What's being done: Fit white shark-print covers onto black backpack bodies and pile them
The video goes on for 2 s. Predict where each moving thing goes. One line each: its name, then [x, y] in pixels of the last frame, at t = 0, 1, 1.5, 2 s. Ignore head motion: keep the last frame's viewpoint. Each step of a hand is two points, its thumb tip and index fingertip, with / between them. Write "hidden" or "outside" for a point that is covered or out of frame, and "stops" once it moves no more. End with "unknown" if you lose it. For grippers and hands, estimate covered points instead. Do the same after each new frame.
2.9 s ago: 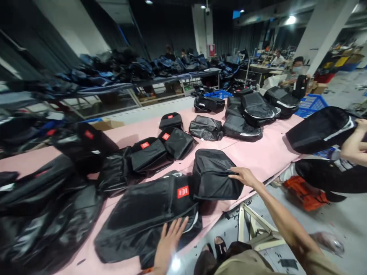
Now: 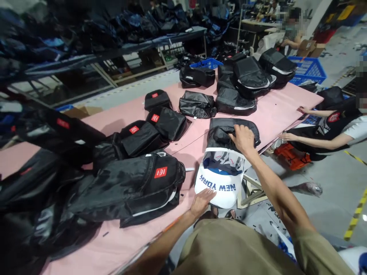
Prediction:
black backpack with white NEW YORK panel: [225, 159] [217, 146] [216, 147] hidden
metal pole stand with triangular base: [252, 191] [258, 188] [252, 196] [270, 196]
left hand: [206, 200]/[218, 191] [219, 168]/[219, 162] [217, 168]/[218, 163] unknown
right hand: [229, 131]/[234, 127] [303, 186]/[307, 184] [305, 206]/[312, 211] [249, 186]/[264, 170]

